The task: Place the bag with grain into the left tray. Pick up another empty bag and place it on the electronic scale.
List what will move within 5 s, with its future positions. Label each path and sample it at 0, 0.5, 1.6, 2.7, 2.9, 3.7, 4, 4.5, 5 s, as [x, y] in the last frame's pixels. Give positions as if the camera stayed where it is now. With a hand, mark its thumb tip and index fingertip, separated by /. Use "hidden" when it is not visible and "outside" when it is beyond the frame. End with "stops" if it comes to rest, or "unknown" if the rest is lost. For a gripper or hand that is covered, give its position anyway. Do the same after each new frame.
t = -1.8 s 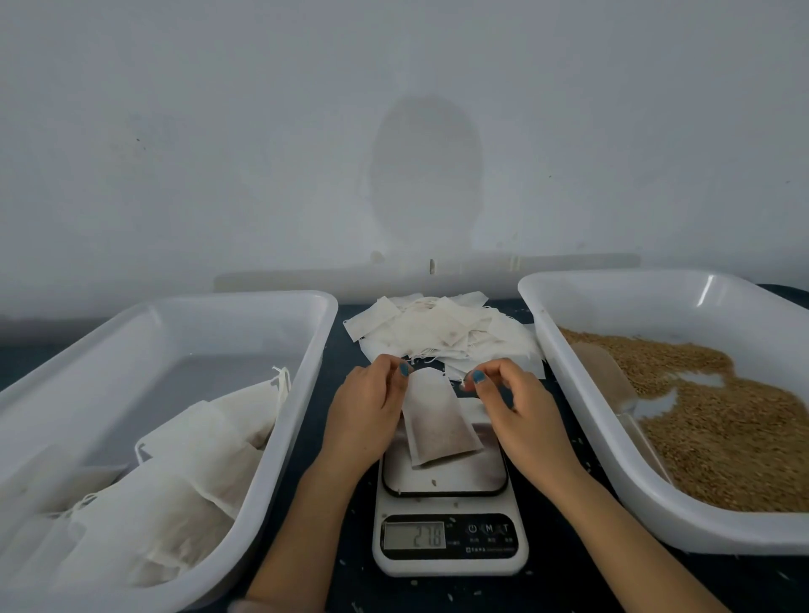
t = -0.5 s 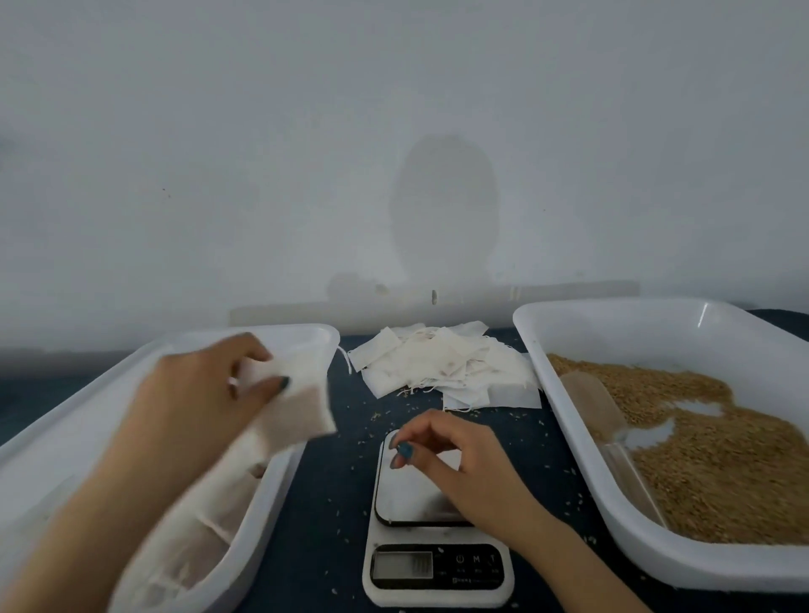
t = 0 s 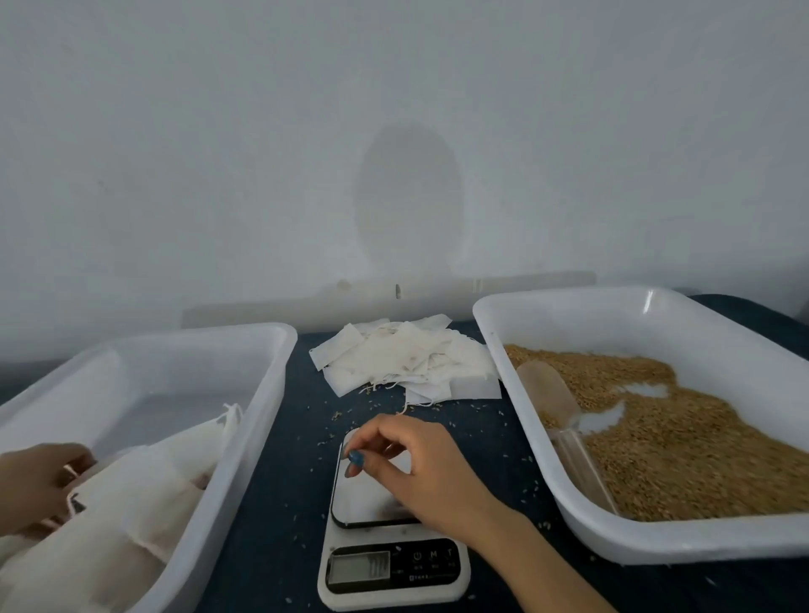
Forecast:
white drawstring filter bag: hidden hidden [352, 370] [337, 370] [356, 365] [393, 411] [396, 416] [388, 408] [393, 415]
right hand: [350, 450]/[344, 449] [377, 429]/[368, 431] [447, 406]/[434, 406] [445, 408]/[433, 407] [434, 403]/[426, 394] [412, 411]/[411, 400] [411, 416]/[411, 405] [407, 425]/[443, 426] [422, 409]/[429, 409]

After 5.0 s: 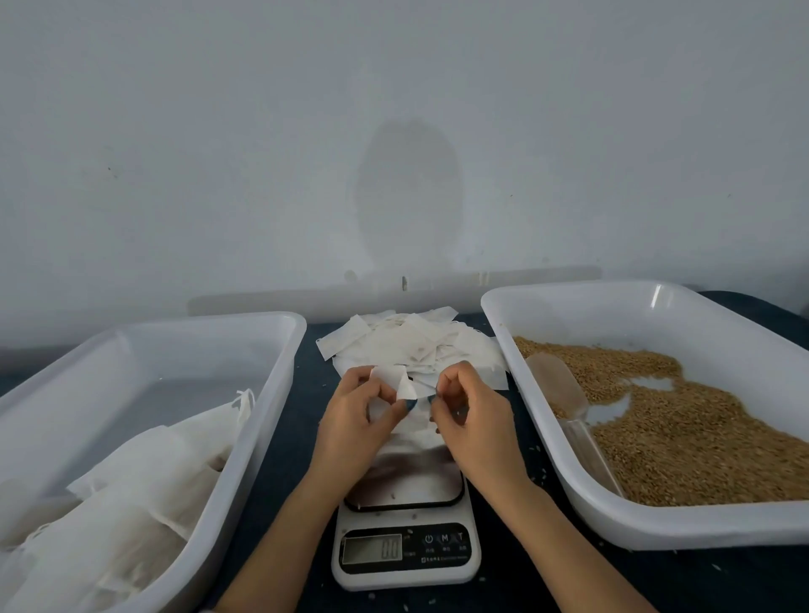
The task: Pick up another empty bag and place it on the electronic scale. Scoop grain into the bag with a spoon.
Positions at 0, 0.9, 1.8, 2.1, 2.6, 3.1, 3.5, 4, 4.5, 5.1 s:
white drawstring filter bag: [404, 402] [395, 409] [396, 408] [397, 403] [378, 395] [373, 387] [377, 389] [377, 389] [378, 389] [371, 386]
clear plastic scoop: [571, 418] [571, 418] [571, 418] [571, 418] [571, 418] [571, 418] [573, 418] [568, 366] [567, 370] [563, 329]
left hand: [408, 401]/[396, 410] [395, 383]/[400, 389] [427, 413]/[399, 343] [417, 427]/[394, 365] [384, 406]/[371, 382] [384, 395]/[363, 380] [388, 397]/[366, 382] [388, 399]/[368, 378] [391, 398]/[373, 376] [389, 401]/[386, 392]
right hand: [433, 397]/[441, 396] [400, 405]/[406, 383] [417, 397]/[424, 397] [395, 408]/[401, 404] [389, 402]/[389, 379] [582, 413]/[577, 393] [575, 410]/[576, 356] [589, 387]/[601, 347] [549, 365]/[550, 364] [554, 306]/[565, 328]

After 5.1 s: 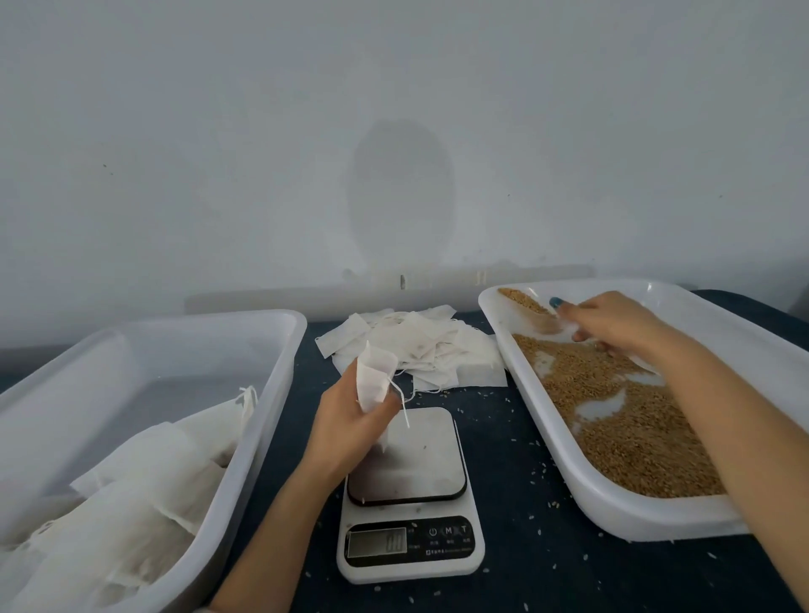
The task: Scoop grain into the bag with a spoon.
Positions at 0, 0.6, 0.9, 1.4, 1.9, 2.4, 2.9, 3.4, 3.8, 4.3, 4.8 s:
white drawstring filter bag: [375, 383] [394, 403] [400, 404] [405, 407] [404, 406] [400, 405] [393, 403] [363, 391] [373, 402] [398, 426] [399, 428]
clear plastic scoop: [562, 326] [496, 356] [501, 366] [490, 363] [489, 361] [486, 357] [491, 352] [509, 331] [571, 370] [581, 394] [581, 394]
left hand: [393, 397]/[389, 388] [408, 418]/[410, 400] [413, 423]/[409, 394] [422, 426]/[406, 398] [425, 426]/[411, 391] [423, 420]/[416, 379] [415, 410]/[414, 384] [377, 379]/[392, 381] [379, 379]/[399, 385] [404, 380]/[405, 389] [406, 371]/[397, 387]
right hand: [553, 304]/[564, 325] [492, 334]/[493, 353] [485, 341]/[486, 356] [474, 337]/[480, 349] [475, 331]/[477, 343] [469, 326]/[478, 341] [477, 325]/[479, 340] [501, 310]/[495, 327] [565, 370]/[574, 383] [503, 334]/[509, 318] [432, 403]/[413, 368]

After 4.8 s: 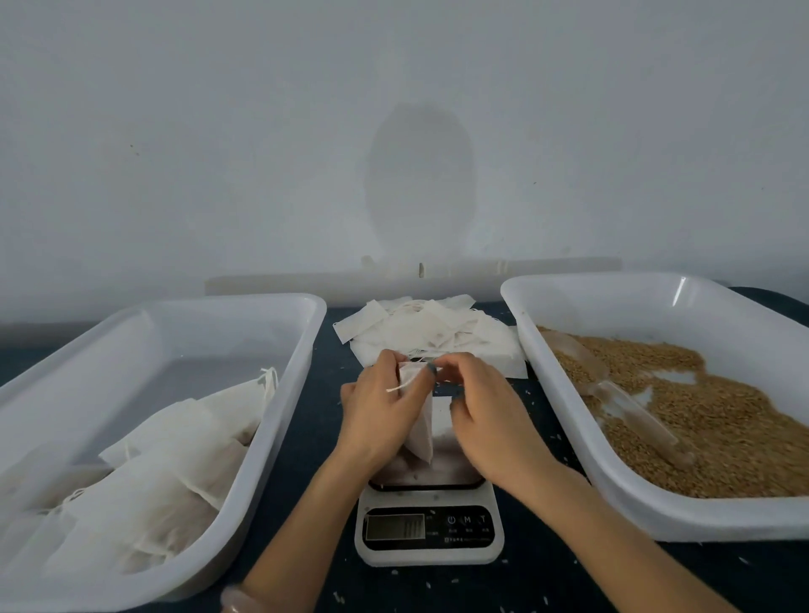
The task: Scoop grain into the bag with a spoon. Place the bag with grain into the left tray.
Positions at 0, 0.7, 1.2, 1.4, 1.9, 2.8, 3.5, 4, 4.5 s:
white drawstring filter bag: [418, 415] [427, 412] [430, 410] [432, 397] [395, 374] [234, 376] hidden hidden hidden
white drawstring filter bag: hidden hidden hidden hidden hidden hidden hidden [392, 334] [369, 331]
left hand: [428, 358]/[417, 373] [390, 349]/[412, 367] [427, 381]/[424, 364] [412, 371]/[417, 380] [392, 356]/[391, 343] [218, 384]/[219, 378] [403, 343]/[398, 322] [393, 339]/[376, 343] [357, 343]/[354, 346]
right hand: [452, 392]/[434, 355] [464, 402]/[449, 397] [441, 399]/[452, 407] [450, 391]/[459, 401] [454, 383]/[449, 384] [468, 387]/[459, 390] [478, 383]/[467, 383] stops

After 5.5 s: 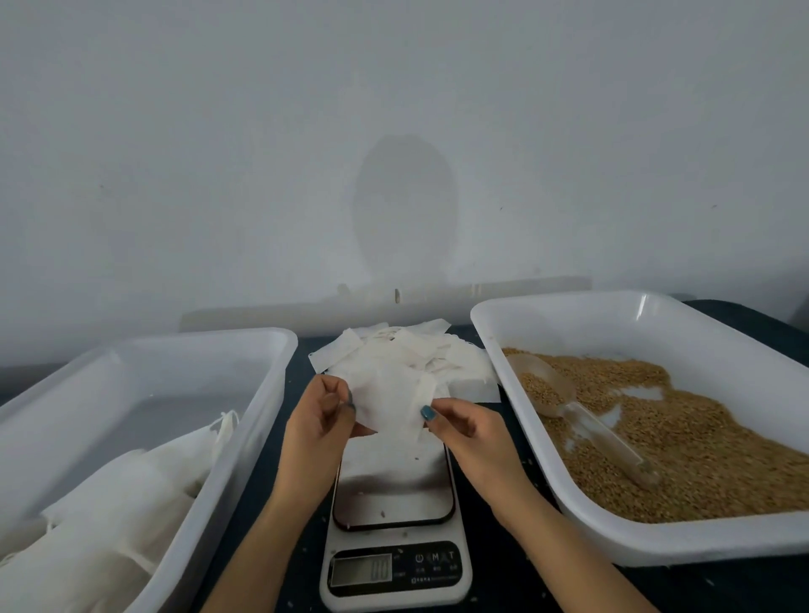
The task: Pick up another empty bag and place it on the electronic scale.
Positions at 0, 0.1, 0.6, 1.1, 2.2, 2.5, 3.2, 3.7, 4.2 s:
white drawstring filter bag: [386, 399] [389, 401] [384, 420] [390, 434] [388, 431] [390, 431] [382, 423] [374, 413] [378, 415]
left hand: [342, 409]/[348, 406] [344, 411]/[354, 405] [402, 434]/[397, 396] [402, 461]/[399, 386] [401, 446]/[373, 405] [414, 441]/[389, 401] [389, 444]/[378, 410] [379, 426]/[373, 399] [380, 429]/[376, 400]
right hand: [420, 411]/[417, 409] [423, 410]/[420, 408] [409, 421]/[420, 435] [396, 430]/[424, 426] [384, 447]/[400, 432] [392, 443]/[398, 431] [398, 429]/[397, 429] [471, 346]/[475, 327] [571, 425]/[579, 412]

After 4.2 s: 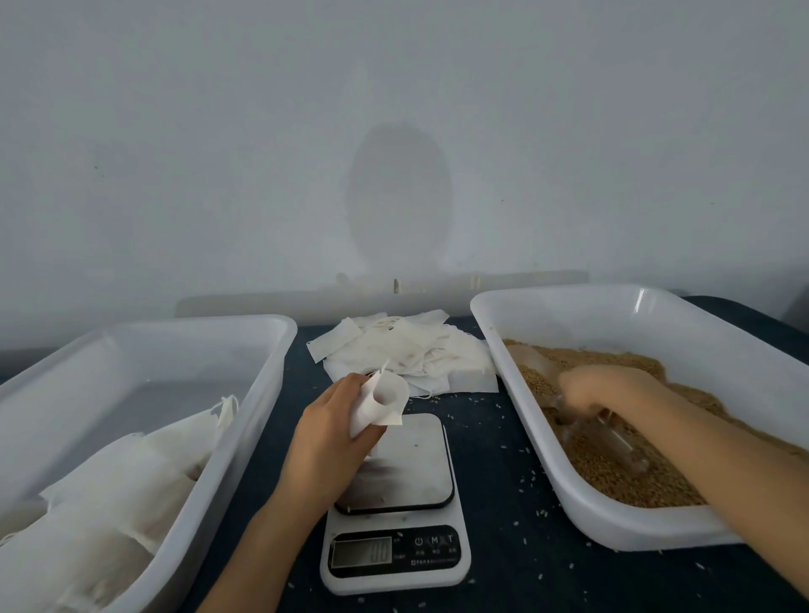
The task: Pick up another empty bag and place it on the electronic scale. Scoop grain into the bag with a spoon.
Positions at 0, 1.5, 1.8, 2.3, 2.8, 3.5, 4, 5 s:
white drawstring filter bag: [379, 402] [367, 391] [366, 396] [369, 405] [378, 423] [386, 429] [386, 429] [368, 410]
clear plastic scoop: [569, 407] [536, 367] [541, 336] [474, 361] [479, 371] [481, 365] [480, 364] [492, 368]
left hand: [381, 416]/[377, 388] [380, 405]/[375, 393] [389, 400]/[381, 397] [383, 414]/[379, 395] [397, 430]/[391, 405] [410, 437]/[404, 398] [411, 436]/[405, 397] [397, 417]/[397, 391]
right hand: [568, 415]/[576, 403] [526, 350]/[526, 375] [537, 337]/[533, 354] [473, 352]/[439, 327] [474, 359]/[444, 342] [477, 346]/[453, 338] [480, 343]/[455, 334] [513, 362]/[471, 360]

